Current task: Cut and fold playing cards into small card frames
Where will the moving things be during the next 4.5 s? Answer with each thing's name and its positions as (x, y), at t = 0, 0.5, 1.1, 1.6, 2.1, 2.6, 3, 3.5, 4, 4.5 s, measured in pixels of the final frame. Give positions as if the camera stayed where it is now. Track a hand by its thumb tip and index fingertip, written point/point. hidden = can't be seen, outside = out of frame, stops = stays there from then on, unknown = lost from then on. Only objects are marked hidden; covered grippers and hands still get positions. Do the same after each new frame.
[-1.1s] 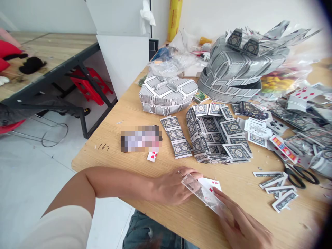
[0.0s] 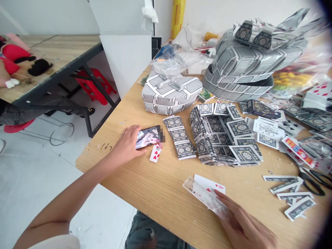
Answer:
black smartphone: (144, 138) (148, 142) (151, 149) (152, 147) (154, 147) stops
clear plastic ruler: (206, 197) hidden hidden hidden (174, 173) stops
left hand: (146, 148)/(144, 128) (144, 150)/(149, 120) (148, 157)/(152, 133) (150, 156)/(151, 130) (151, 156)/(154, 129) (151, 155)/(157, 128) (153, 155)/(158, 128) (152, 155)/(156, 126) (152, 155)/(155, 127) (152, 155)/(153, 127)

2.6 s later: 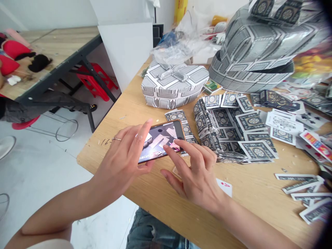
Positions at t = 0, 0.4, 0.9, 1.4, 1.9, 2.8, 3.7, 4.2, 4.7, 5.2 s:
black smartphone: (155, 142) (155, 141) (155, 141) (156, 141) (154, 141) (151, 139) (144, 137) (140, 138) (138, 138) (130, 141)
left hand: (151, 151)/(156, 121) (152, 152)/(158, 121) (152, 151)/(155, 120) (152, 151)/(154, 120) (152, 152)/(152, 120) (148, 149)/(149, 119) (142, 145)/(140, 116) (143, 148)/(138, 119) (139, 148)/(133, 120) (129, 151)/(129, 130)
right hand: (165, 169)/(166, 149) (163, 169)/(164, 146) (160, 170)/(159, 149) (150, 177)/(151, 146) (154, 173)/(157, 145) (152, 175)/(153, 149) (165, 180)/(165, 154) (142, 169)/(144, 142) (149, 167)/(153, 140) (208, 196)/(212, 172)

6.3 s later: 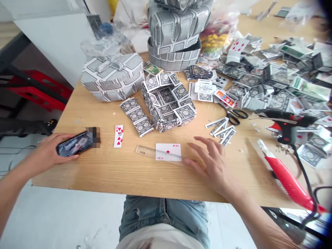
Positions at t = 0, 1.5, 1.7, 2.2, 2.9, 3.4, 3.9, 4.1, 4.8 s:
clear plastic ruler: (165, 155) (211, 151) (214, 152) stops
strip of folded patterned cards: (137, 116) (137, 116) (137, 116) (136, 116) (134, 114) (131, 117) (131, 116) (123, 118) (119, 117)
left hand: (80, 153)/(76, 136) (162, 159)/(168, 147) (160, 155)/(169, 146) (150, 135)/(142, 118) (141, 125)/(137, 113) (113, 108)/(117, 102) (132, 122)/(128, 113) (134, 130)/(130, 120) (138, 132)/(135, 122)
right hand: (188, 159)/(189, 145) (214, 141)/(213, 132) (215, 108)/(216, 100) (205, 101)/(210, 92) (204, 100)/(209, 90) (202, 104)/(203, 92) (204, 103)/(207, 94) (205, 99)/(206, 92) (204, 96)/(201, 94)

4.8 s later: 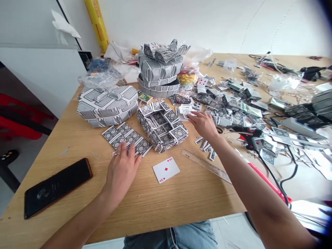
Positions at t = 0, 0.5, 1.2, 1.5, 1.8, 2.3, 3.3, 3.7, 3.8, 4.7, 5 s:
clear plastic ruler: (207, 165) (207, 165) (207, 165) (207, 165) (207, 165) (207, 165) (199, 187) (207, 162) (213, 164) (222, 161) (218, 159)
ace of diamonds card: (166, 169) (167, 170) (163, 171) (162, 177) (166, 170) (163, 167) (166, 169) (176, 170) (184, 170) (191, 161) (191, 160)
two of diamonds card: hidden (206, 125) (180, 171) (179, 172) (174, 178) (177, 178) (167, 175) stops
left hand: (140, 156)/(135, 146) (164, 182)/(168, 173) (160, 174)/(162, 157) (165, 171)/(162, 161) (164, 168)/(160, 159) (161, 165)/(158, 159) (162, 169)/(164, 165) (173, 171)/(167, 168) (179, 169)/(171, 169) (195, 181)/(201, 178) (191, 171)/(195, 168)
right hand: (190, 118)/(187, 116) (218, 130)/(212, 125) (195, 180)/(190, 176) (191, 172)/(186, 170) (186, 174)/(180, 170) (178, 166)/(175, 160) (209, 166)/(209, 168) (218, 163)/(217, 166) (224, 164)/(222, 168) (233, 160)/(230, 164) (226, 160)/(226, 163)

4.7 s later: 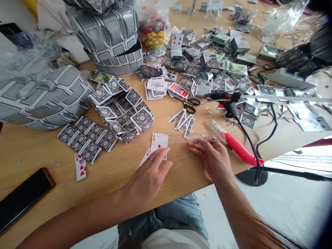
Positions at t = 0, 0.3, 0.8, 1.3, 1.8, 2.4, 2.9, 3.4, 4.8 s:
clear plastic ruler: (193, 138) (190, 137) (184, 133) (182, 132) (177, 131) (186, 136) stops
ace of diamonds card: (159, 147) (161, 144) (161, 143) (161, 143) (160, 143) (168, 148) stops
left hand: (162, 167)/(170, 162) (159, 157)/(165, 152) (158, 156)/(164, 153) (159, 157)/(164, 154) (159, 157)/(164, 153) (164, 164)/(171, 158) (165, 158)/(169, 157) (164, 161)/(173, 156) (164, 160)/(173, 155)
right hand: (200, 137)/(201, 141) (194, 138)/(197, 140) (185, 135)/(190, 140) (188, 129)/(195, 136) (172, 137)/(160, 137) (183, 142)/(170, 139) (184, 144)/(171, 139) stops

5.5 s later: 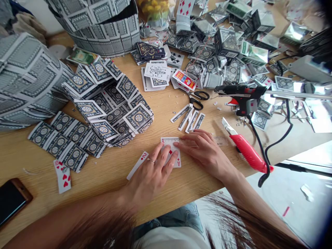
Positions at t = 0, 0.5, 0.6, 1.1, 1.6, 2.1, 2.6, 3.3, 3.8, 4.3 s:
black-handled scissors: (193, 97) (193, 97) (193, 97) (193, 97) (193, 97) (193, 97) (186, 91) (188, 102) (192, 115) (187, 107)
left hand: (164, 166)/(174, 153) (164, 163)/(168, 149) stops
right hand: (188, 150)/(174, 143) (180, 148)/(168, 141) (180, 147)/(168, 141) (178, 147)/(167, 140) (191, 123)/(184, 118) (201, 108)/(196, 102) (190, 98)/(191, 98) (189, 111)/(185, 102) (196, 123)/(195, 110) (194, 113)/(191, 102)

